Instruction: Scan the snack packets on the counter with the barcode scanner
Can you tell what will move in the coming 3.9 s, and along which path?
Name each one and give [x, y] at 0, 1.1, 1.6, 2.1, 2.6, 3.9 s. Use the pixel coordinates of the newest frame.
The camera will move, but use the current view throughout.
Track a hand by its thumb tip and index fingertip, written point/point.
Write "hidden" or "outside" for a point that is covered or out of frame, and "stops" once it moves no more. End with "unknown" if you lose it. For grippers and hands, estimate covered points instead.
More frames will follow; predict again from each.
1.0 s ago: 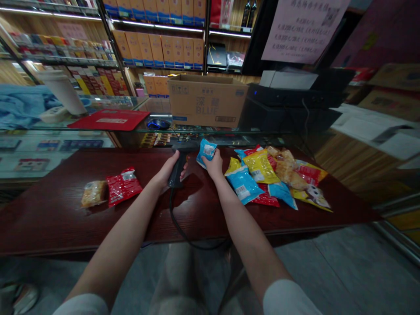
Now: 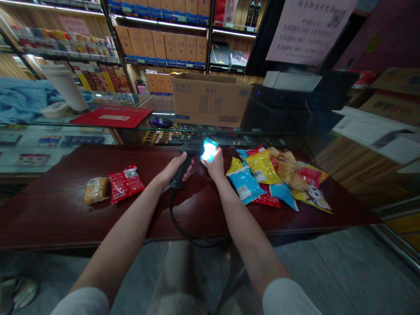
black barcode scanner: [184, 163] [186, 161] [183, 162] [188, 162] [219, 162] [231, 168]
blue snack packet: [210, 150] [215, 161] stops
red snack packet: [126, 184] [126, 184] [126, 184] [126, 184] [111, 182] [191, 157]
right hand: [205, 159]/[212, 148] [205, 157]/[208, 148] [183, 168]/[189, 163] [186, 170]/[189, 164] [216, 164]/[214, 165] [225, 170]/[222, 168]

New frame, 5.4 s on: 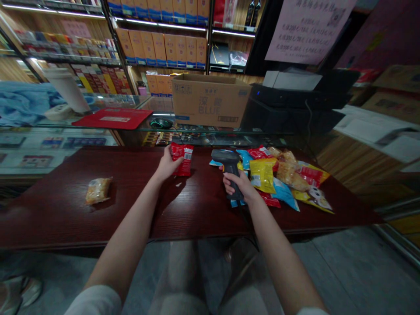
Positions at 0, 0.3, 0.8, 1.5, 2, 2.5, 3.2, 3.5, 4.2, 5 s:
black barcode scanner: [230, 171] [231, 170] [232, 169] [232, 169] [232, 170] [228, 171] [224, 170] [225, 171] [231, 170] [266, 187]
red snack packet: [182, 159] [167, 169] [148, 165] [146, 171] stops
clear-wrapped pastry: [98, 190] [98, 190] [98, 190] [145, 168] [199, 153] [198, 160] [198, 160] [199, 159] [182, 164] [165, 170]
blue snack packet: [236, 200] [236, 200] [236, 200] [236, 200] [236, 200] [236, 200] [236, 200] [236, 200] [236, 200] [243, 193]
left hand: [182, 158]/[173, 147] [166, 161]/[156, 148] [166, 162]/[162, 156] [148, 169]/[141, 168] [201, 160]/[197, 142] [199, 168]/[197, 152] [202, 166]/[199, 155] [201, 166]/[198, 155] [183, 164]/[177, 155] [236, 186]/[225, 175]
right hand: [223, 174]/[219, 169] [224, 173]/[220, 169] [226, 173]/[222, 169] [227, 173]/[224, 170] [227, 173]/[221, 168] [222, 175]/[219, 170] [217, 179]/[218, 175] [217, 179]/[218, 173] [223, 175]/[222, 170] [263, 189]/[257, 187]

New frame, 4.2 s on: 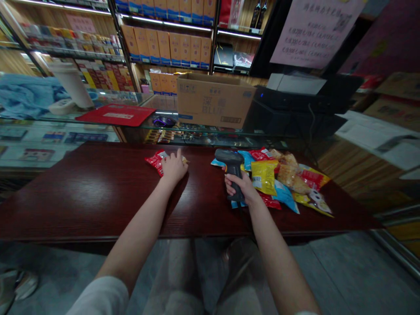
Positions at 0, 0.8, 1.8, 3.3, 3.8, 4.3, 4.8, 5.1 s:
black barcode scanner: [233, 170] [267, 188] [233, 168] [246, 166] [248, 166] [245, 164] [242, 164] [241, 165]
blue snack packet: [217, 162] [217, 162] [217, 162] [217, 162] [227, 159] [215, 162] [209, 154] [212, 156]
clear-wrapped pastry: [184, 162] [174, 169] stops
blue snack packet: [237, 201] [246, 193] [199, 152] [170, 159] [173, 164] stops
left hand: [185, 163]/[179, 153] [237, 186]/[226, 175] [194, 146]/[196, 146] [193, 161]/[192, 165] [223, 170]/[222, 165] [214, 170]/[208, 153] [213, 159]/[200, 154] [211, 161]/[204, 155]
right hand: [226, 175]/[224, 170] [265, 190]/[259, 188] [227, 165]/[227, 166] [240, 163]/[240, 166] [243, 160]/[239, 162] [241, 162]/[236, 163] [238, 164]/[232, 164] [235, 165]/[230, 164]

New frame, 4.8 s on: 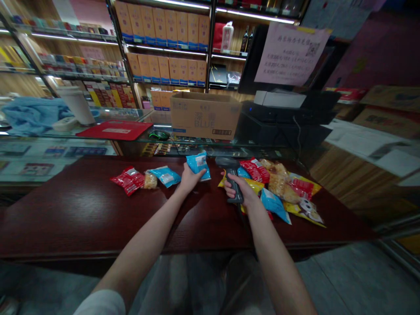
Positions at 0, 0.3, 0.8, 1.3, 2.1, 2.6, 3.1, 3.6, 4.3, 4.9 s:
black barcode scanner: [231, 174] [230, 176] [228, 179] [229, 178] [247, 175] [235, 178] [233, 176] [232, 177] [235, 177] [248, 176]
blue snack packet: [199, 165] [202, 167] [202, 169] [187, 171] [160, 180] stops
yellow snack packet: [222, 180] [222, 180] [222, 180] [222, 180] [223, 179] [209, 172] [201, 166] [202, 166] [161, 168] [173, 168]
yellow snack packet: [253, 186] [253, 186] [253, 186] [253, 186] [253, 186] [253, 186] [253, 186] [253, 186] [253, 186] [223, 185]
left hand: [204, 170]/[193, 165] [203, 172]/[196, 166] [201, 172]/[196, 165] [199, 176]/[198, 167] [223, 188]/[221, 182] [209, 184]/[206, 172] [203, 179]/[203, 163] [201, 177]/[202, 164] [184, 172]/[176, 164] [219, 189]/[215, 181]
right hand: [226, 175]/[222, 175] [224, 176]/[220, 175] [221, 179]/[220, 179] [223, 178]/[219, 176] [243, 170]/[237, 170] [229, 176]/[226, 175] [227, 182]/[223, 177] [226, 183]/[224, 179] [230, 178]/[226, 175] [243, 173]/[241, 174]

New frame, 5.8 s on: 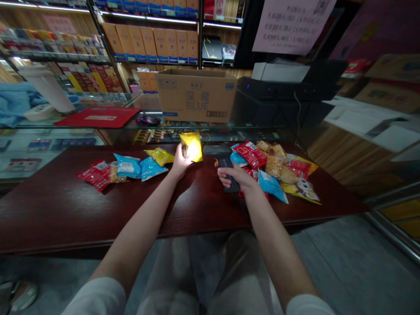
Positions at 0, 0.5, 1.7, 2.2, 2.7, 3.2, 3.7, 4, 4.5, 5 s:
black barcode scanner: [224, 164] [256, 156] [243, 157] [238, 158] [245, 156] [265, 153] [267, 152] [254, 154] [239, 159] [249, 157]
yellow snack packet: [192, 147] [179, 153] [184, 155] stops
blue snack packet: [238, 158] [238, 158] [209, 147] [205, 145] [179, 146] [164, 155] [159, 179] stops
red snack packet: [250, 154] [250, 154] [250, 154] [250, 154] [250, 154] [250, 154] [251, 150] [220, 142] [208, 148] [201, 158]
left hand: [196, 154]/[188, 141] [176, 153]/[171, 140] [199, 153]/[196, 145] [200, 152]/[198, 144] [180, 152]/[169, 136] [194, 160]/[187, 153] [240, 155]/[233, 151] [207, 148]/[201, 138] [199, 150]/[192, 135] [196, 158]/[195, 150]
right hand: [218, 170]/[217, 166] [250, 160]/[251, 161] [241, 158]/[238, 157] [234, 165]/[230, 162] [240, 162]/[237, 159] [259, 153]/[262, 157] [264, 151]/[265, 157] [249, 157]/[246, 156] [233, 167]/[232, 162] [244, 161]/[243, 158]

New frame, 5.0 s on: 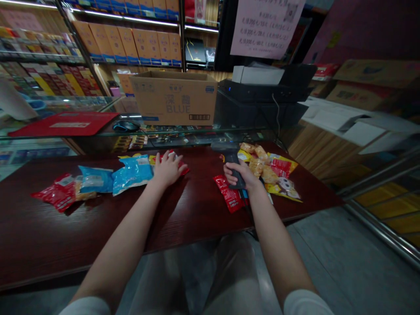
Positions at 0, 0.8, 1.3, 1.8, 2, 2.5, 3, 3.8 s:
black barcode scanner: [231, 161] [256, 158] [233, 163] [232, 163] [232, 164] [234, 163] [260, 155] [232, 164]
red snack packet: [180, 166] [156, 166] stops
red snack packet: [230, 194] [225, 181] [201, 159] [196, 159] [196, 160] [182, 168] [151, 166] [151, 166]
clear-wrapped pastry: [246, 148] [246, 148] [246, 148] [246, 148] [246, 148] [246, 148] [246, 148] [197, 155]
left hand: [179, 164]/[179, 155] [215, 176]/[210, 172] [194, 154]/[191, 149] [191, 153]/[189, 147] [191, 152]/[189, 147] [183, 162]/[183, 154] [196, 162]/[194, 158] [199, 166]/[191, 145]
right hand: [226, 165]/[225, 162] [249, 157]/[252, 160] [228, 169]/[225, 166] [227, 172]/[224, 167] [227, 173]/[226, 169] [231, 170]/[229, 167] [253, 154]/[255, 157] [229, 170]/[224, 166]

